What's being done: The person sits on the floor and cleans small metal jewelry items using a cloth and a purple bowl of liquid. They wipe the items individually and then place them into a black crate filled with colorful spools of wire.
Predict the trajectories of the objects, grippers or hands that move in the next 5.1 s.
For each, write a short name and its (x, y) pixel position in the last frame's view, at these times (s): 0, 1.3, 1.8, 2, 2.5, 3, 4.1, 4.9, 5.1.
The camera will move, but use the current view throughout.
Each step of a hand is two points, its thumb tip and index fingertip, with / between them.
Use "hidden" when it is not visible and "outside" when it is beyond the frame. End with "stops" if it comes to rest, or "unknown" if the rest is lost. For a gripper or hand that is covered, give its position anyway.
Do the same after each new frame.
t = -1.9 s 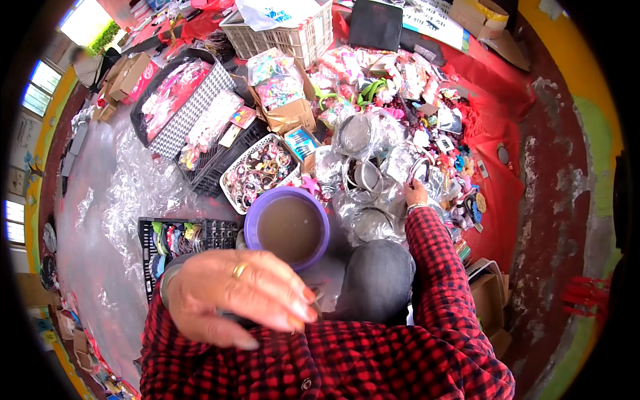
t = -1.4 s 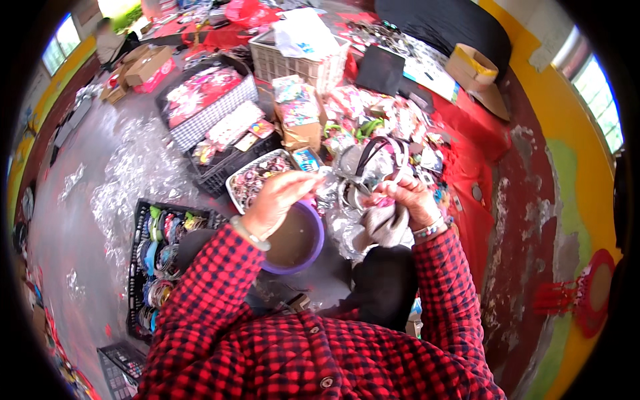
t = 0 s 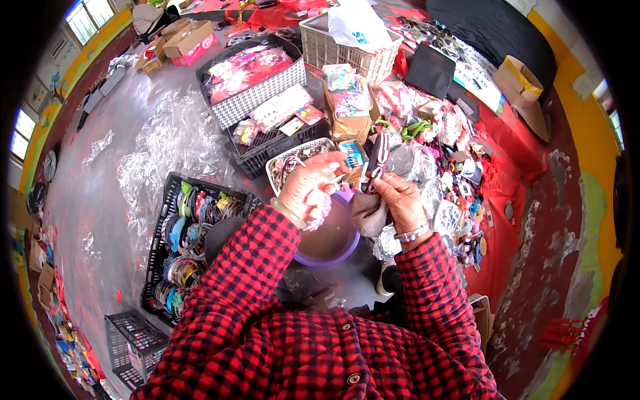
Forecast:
bunch of black and pale pink headbands: (377, 163) (350, 190) (357, 176) (341, 181) (362, 176) (349, 167) (360, 169) (357, 194) (345, 195)
gray cleaning cloth: (369, 213) (372, 223) (378, 201) (366, 173) (397, 176) (366, 190) (369, 192) (392, 202) (382, 192)
left hand: (334, 163)/(342, 154) (373, 212)/(383, 201) (363, 198)/(369, 188) (362, 203)/(370, 190) (363, 200)/(368, 191) (364, 199)/(371, 182) (360, 202)/(369, 184) (370, 227)/(376, 218) (370, 217)/(380, 206)
right hand: (376, 183)/(372, 180) (381, 178)/(380, 175) (380, 184)/(384, 172) (362, 188)/(364, 182) (419, 160)/(410, 159) (360, 194)/(368, 168) (370, 189)/(370, 172) (409, 170)/(396, 165) (395, 172)/(386, 162)

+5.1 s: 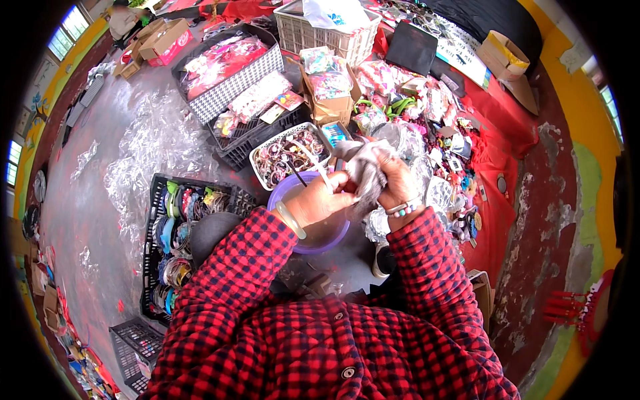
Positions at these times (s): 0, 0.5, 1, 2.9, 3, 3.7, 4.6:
bunch of black and pale pink headbands: (328, 178) (332, 177) (338, 179) (314, 156) (314, 157) (329, 167) (317, 156)
gray cleaning cloth: (366, 172) (367, 176) (382, 176) (371, 162) (363, 161) (362, 165) (352, 169)
left hand: (356, 199)/(366, 187) (353, 206)/(358, 200) (344, 212)/(358, 210) (300, 144)/(312, 149) (301, 145)/(313, 149) (321, 155)/(330, 163) (300, 144)/(307, 149)
right hand: (378, 150)/(368, 141) (378, 154)/(371, 145) (388, 149)/(375, 138) (371, 156)/(371, 141) (363, 160)/(363, 146) (365, 150)/(365, 144) (356, 160)/(351, 153)

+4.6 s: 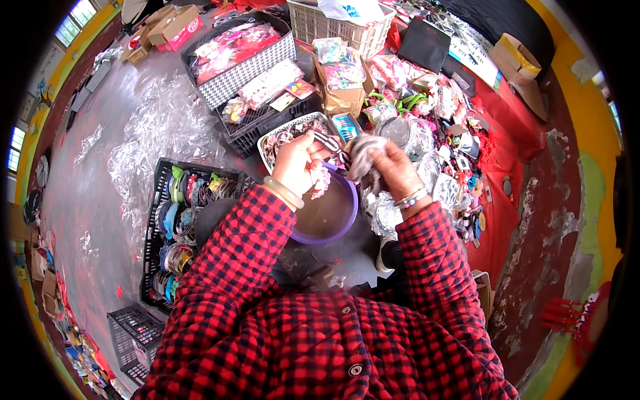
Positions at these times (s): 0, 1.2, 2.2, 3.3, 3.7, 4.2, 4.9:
bunch of black and pale pink headbands: (329, 145) (334, 149) (329, 142) (340, 152) (329, 141) (337, 147) (334, 158)
gray cleaning cloth: (364, 160) (357, 173) (360, 163) (356, 169) (379, 148) (361, 170) (353, 179)
left hand: (312, 132)/(319, 137) (322, 137)/(333, 140) (308, 127)/(320, 127) (338, 136)/(347, 144) (300, 111)/(323, 124) (342, 138)/(353, 143) (326, 130)/(331, 137)
right hand: (369, 151)/(364, 143) (357, 168)/(350, 155) (360, 163)/(356, 145) (369, 147)/(360, 152) (397, 137)/(386, 134) (356, 163)/(349, 161) (351, 184)/(344, 171)

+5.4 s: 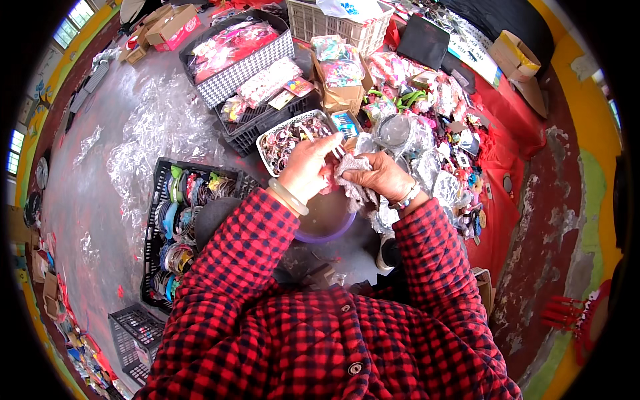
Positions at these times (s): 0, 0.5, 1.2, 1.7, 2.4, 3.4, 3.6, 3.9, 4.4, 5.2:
bunch of black and pale pink headbands: (337, 152) (281, 117) (312, 126) (330, 128) (329, 126) (348, 132) (354, 155) (354, 159) (355, 143) (351, 130)
gray cleaning cloth: (353, 176) (356, 195) (384, 146) (340, 154) (355, 152) (349, 153) (363, 141) (361, 145) (401, 139) (348, 152)
left hand: (336, 133)/(341, 143) (257, 97)/(262, 102) (287, 105)/(305, 111) (324, 125)/(336, 132) (318, 119)/(334, 129) (352, 165)/(360, 158) (355, 177)/(364, 168) (354, 182)/(364, 177) (361, 169)/(368, 161) (352, 165)/(361, 158)
right hand: (348, 174)/(342, 171) (353, 199)/(349, 192) (405, 129)/(395, 117) (353, 160)/(345, 146) (356, 157)/(356, 149) (366, 159)/(361, 146) (372, 152)/(369, 139) (367, 158)/(367, 145) (415, 132)/(418, 122) (364, 161)/(360, 148)

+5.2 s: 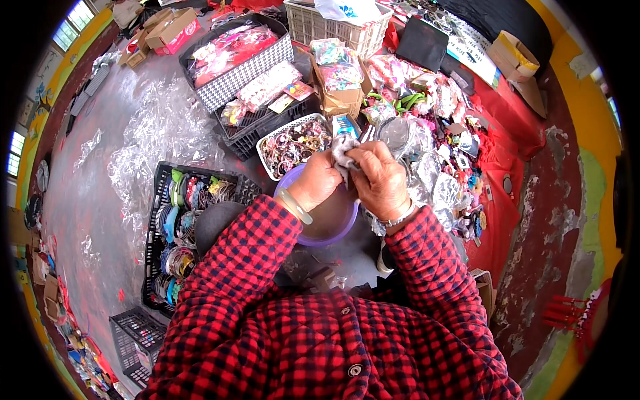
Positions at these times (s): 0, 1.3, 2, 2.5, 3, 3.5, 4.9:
bunch of black and pale pink headbands: (348, 133) (356, 130) (369, 161) (342, 146) (365, 144) (360, 159) (327, 146)
gray cleaning cloth: (345, 155) (408, 139) (390, 149) (362, 156) (409, 144) (383, 137) (335, 158)
left hand: (350, 168)/(359, 161) (341, 167)/(354, 155) (344, 180)/(361, 163) (354, 183)/(361, 183) (344, 184)/(355, 176) (352, 186)/(358, 185) (328, 145)/(336, 146)
right hand: (362, 164)/(357, 151) (437, 127)/(426, 111) (402, 134)/(396, 129) (368, 152)/(374, 140) (431, 124)/(431, 117) (390, 144)/(387, 130) (346, 173)/(339, 161)

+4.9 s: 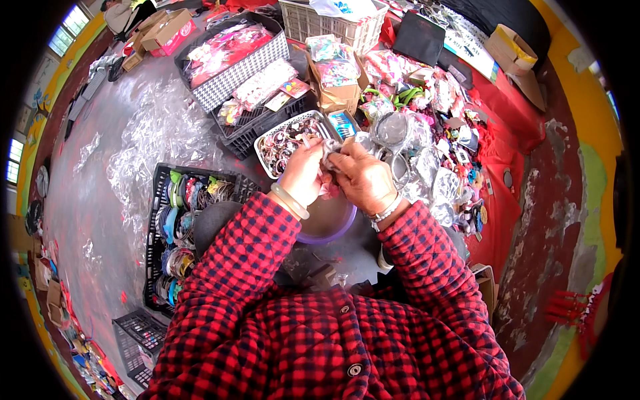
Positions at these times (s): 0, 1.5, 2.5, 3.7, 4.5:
gray cleaning cloth: (332, 155) (358, 166) (342, 175) (347, 186) (349, 174)
left hand: (325, 142)/(333, 142) (306, 131)/(315, 136) (326, 149)/(325, 155) (315, 129)/(329, 133) (338, 148)/(347, 152)
right hand: (343, 170)/(336, 157) (359, 151)/(356, 140) (342, 171)/(345, 158) (341, 165)/(338, 158) (353, 148)/(352, 151)

